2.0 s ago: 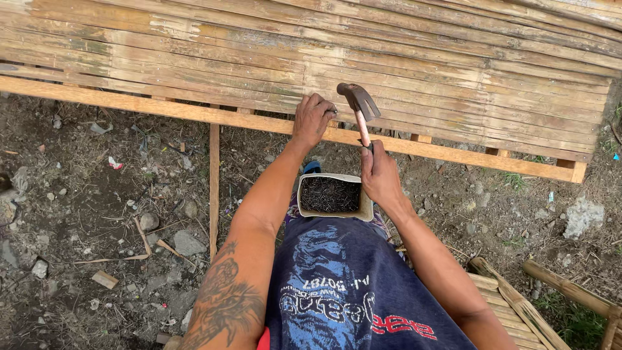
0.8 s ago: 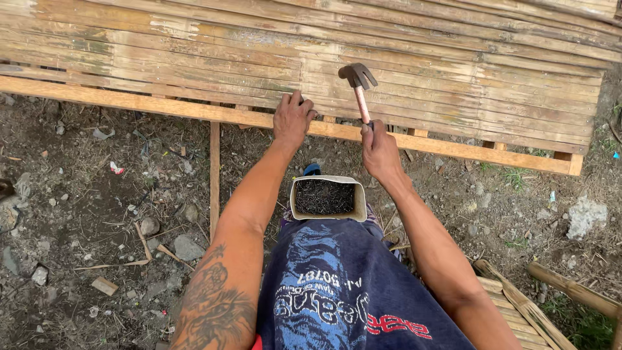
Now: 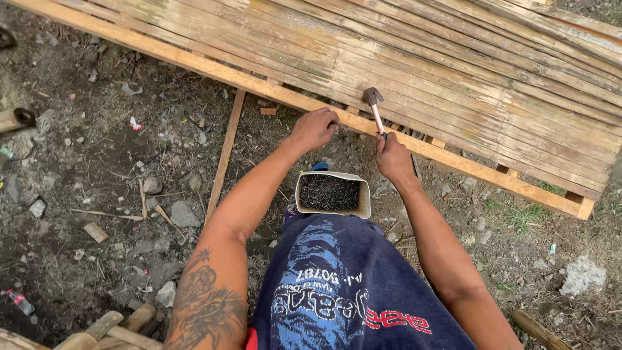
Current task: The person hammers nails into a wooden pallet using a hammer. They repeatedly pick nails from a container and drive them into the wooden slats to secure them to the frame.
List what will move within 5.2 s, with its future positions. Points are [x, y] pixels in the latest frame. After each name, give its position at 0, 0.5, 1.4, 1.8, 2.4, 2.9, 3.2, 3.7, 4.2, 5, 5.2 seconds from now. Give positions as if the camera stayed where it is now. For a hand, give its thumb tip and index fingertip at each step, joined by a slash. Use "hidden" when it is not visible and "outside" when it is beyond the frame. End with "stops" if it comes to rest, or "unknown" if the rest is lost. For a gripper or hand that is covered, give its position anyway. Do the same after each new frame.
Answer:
claw hammer with pink handle: [376, 113] [366, 127] [333, 103] [318, 91] [334, 77] [329, 109] [347, 56] [318, 81] [323, 82] [306, 84] [290, 79]
left hand: [332, 129]/[335, 123] [335, 185]/[331, 185] [299, 121]/[296, 117] [300, 71]/[299, 67] [287, 72]/[289, 60] [284, 67]/[283, 51] [285, 69]/[280, 63] [283, 69]/[279, 63] [295, 152]/[298, 153] [284, 167]/[289, 162] [271, 154]/[272, 148]
right hand: [379, 135]/[386, 140] [374, 149]/[380, 152] [332, 131]/[338, 139] [317, 119]/[324, 128] [326, 112]/[328, 111] [318, 99]/[319, 94] [326, 89]/[328, 89] [315, 102]/[322, 107] [324, 106]/[330, 113] [313, 112]/[321, 115] [295, 108]/[304, 113]

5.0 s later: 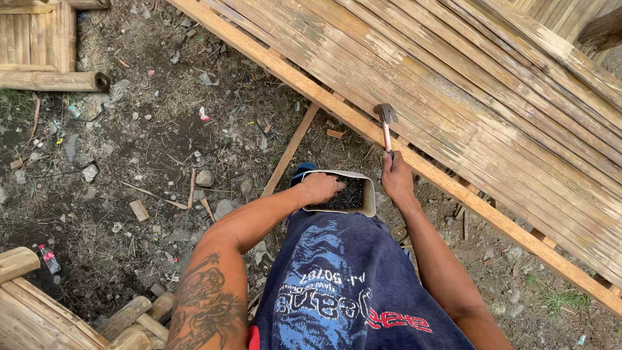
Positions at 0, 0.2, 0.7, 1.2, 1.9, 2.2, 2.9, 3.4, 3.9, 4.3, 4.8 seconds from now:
claw hammer with pink handle: [387, 128] [374, 119] [361, 96] [364, 89] [363, 64] [347, 76] [353, 95] [356, 120] [320, 83] [284, 47] [267, 16]
left hand: [334, 194]/[338, 191] [332, 178]/[334, 173] [341, 81]/[342, 77] [326, 82]/[334, 69] [325, 80]/[335, 59] [324, 81]/[334, 62] [325, 83]/[328, 78] [305, 173]/[301, 174] [286, 85]/[292, 79] [258, 27]/[260, 21] [266, 29]/[266, 27]
right hand: [385, 155]/[389, 160] [370, 146]/[374, 153] [352, 128]/[353, 131] [352, 121]/[355, 120] [351, 101]/[350, 111] [344, 99]/[348, 107] [347, 124]/[348, 129] [354, 141]/[357, 148] [321, 106]/[327, 116] [282, 69]/[290, 77] [266, 45]/[274, 53]

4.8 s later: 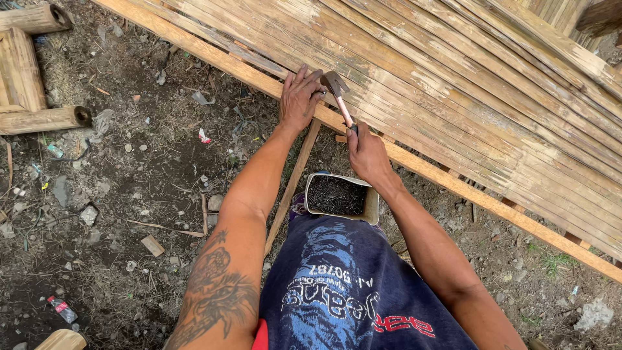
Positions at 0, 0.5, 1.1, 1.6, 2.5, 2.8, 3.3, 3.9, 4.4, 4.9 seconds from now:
claw hammer with pink handle: [340, 100] [361, 123] [360, 157] [341, 115] [341, 130] [339, 129] [312, 108] [247, 65] [271, 85] [252, 61]
left hand: [320, 95]/[320, 91] [301, 105]/[307, 80] [303, 112]/[307, 86] [304, 111]/[307, 87] [281, 192]/[291, 193] [281, 188]/[278, 189] [272, 155]/[270, 148] [231, 54]/[229, 46] [224, 57]/[224, 49] [218, 55]/[221, 46]
right hand: [348, 133]/[354, 138] [368, 154]/[369, 157] [345, 160]/[347, 158] [335, 154]/[338, 158] [336, 156]/[337, 159] [335, 154]/[336, 160] [309, 134]/[314, 142] [254, 105]/[263, 110] [263, 102]/[267, 100] [260, 91]/[269, 98]

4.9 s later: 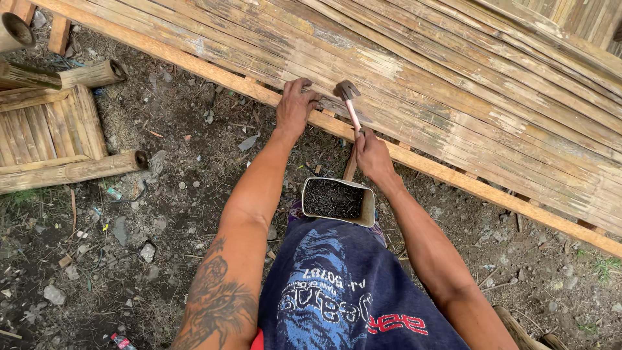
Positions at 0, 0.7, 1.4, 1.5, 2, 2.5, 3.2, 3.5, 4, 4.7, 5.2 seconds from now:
claw hammer with pink handle: [351, 108] [372, 130] [421, 119] [439, 118] [539, 115] [577, 116] [612, 191] [580, 221] [613, 272] outside outside
long bamboo slat: hidden hidden hidden hidden [506, 14] [497, 36] [471, 135] [445, 122] [421, 156] [421, 156] [476, 207]
left hand: [315, 104]/[319, 96] [318, 101]/[319, 93] [337, 108]/[341, 102] [368, 111]/[371, 106] [525, 56]/[539, 28] [523, 59]/[526, 44] [518, 170]/[543, 162] [506, 168]/[519, 156] [518, 267]/[515, 265] [526, 335]/[525, 328] outside
right hand: [359, 135]/[364, 140] [366, 143]/[367, 140] [411, 147]/[416, 145] [427, 147]/[431, 146] [512, 134]/[520, 129] [546, 134]/[550, 129] [573, 201]/[600, 199] [551, 231]/[567, 227] [580, 284]/[589, 280] outside outside

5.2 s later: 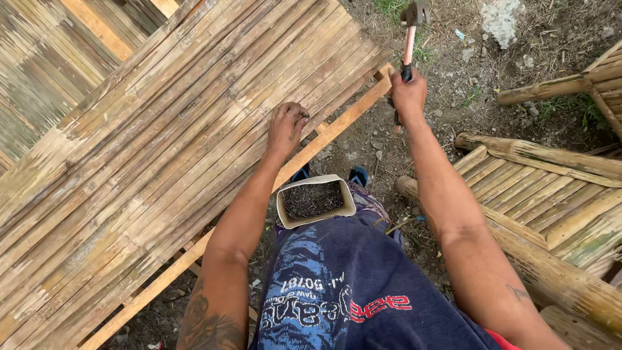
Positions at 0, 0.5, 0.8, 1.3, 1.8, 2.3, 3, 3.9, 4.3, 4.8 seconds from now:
claw hammer with pink handle: [410, 42] [404, 30] [409, 28] [403, 39] [416, 60] [402, 60] [407, 59] [382, 92] [381, 90] [375, 91]
long bamboo slat: [190, 216] [201, 208] [205, 213] [222, 224] [221, 224] [219, 224] [201, 219] stops
left hand: [305, 123]/[306, 117] [323, 119]/[324, 114] [324, 122]/[324, 118] [377, 71]/[376, 64] [378, 64]/[374, 61] [376, 67]/[374, 61] [365, 83]/[366, 52] [385, 164]/[381, 170] [389, 160]/[392, 151] [337, 92]/[335, 87]
right hand: [390, 76]/[398, 80] [392, 57]/[397, 56] [392, 55]/[397, 54] [387, 67]/[394, 67] [427, 90]/[426, 84] [418, 92]/[423, 94] [416, 90]/[419, 93] [404, 106]/[409, 107] [402, 107]/[404, 107] [394, 108]/[399, 110]

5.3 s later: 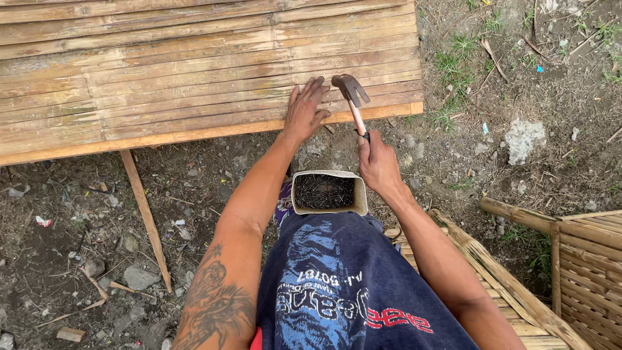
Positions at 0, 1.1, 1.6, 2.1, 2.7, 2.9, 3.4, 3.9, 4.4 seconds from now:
claw hammer with pink handle: [353, 105] [373, 91] [348, 118] [343, 118] [294, 114] [279, 112] [279, 119] [280, 113] [284, 95]
left hand: [325, 111]/[324, 91] [320, 118]/[313, 82] [330, 151]/[332, 145] [313, 193]/[312, 194] [257, 101]/[259, 95] [258, 100]/[258, 94] [261, 110]/[254, 76] [259, 108]/[252, 73] [256, 107]/[248, 72]
right hand: [362, 142]/[364, 141] [371, 130]/[371, 130] [356, 139]/[362, 143] [352, 146]/[358, 150] [300, 144]/[309, 147] [285, 145]/[292, 147] [279, 143]/[283, 139] [289, 132]/[295, 132] [286, 127]/[292, 126]

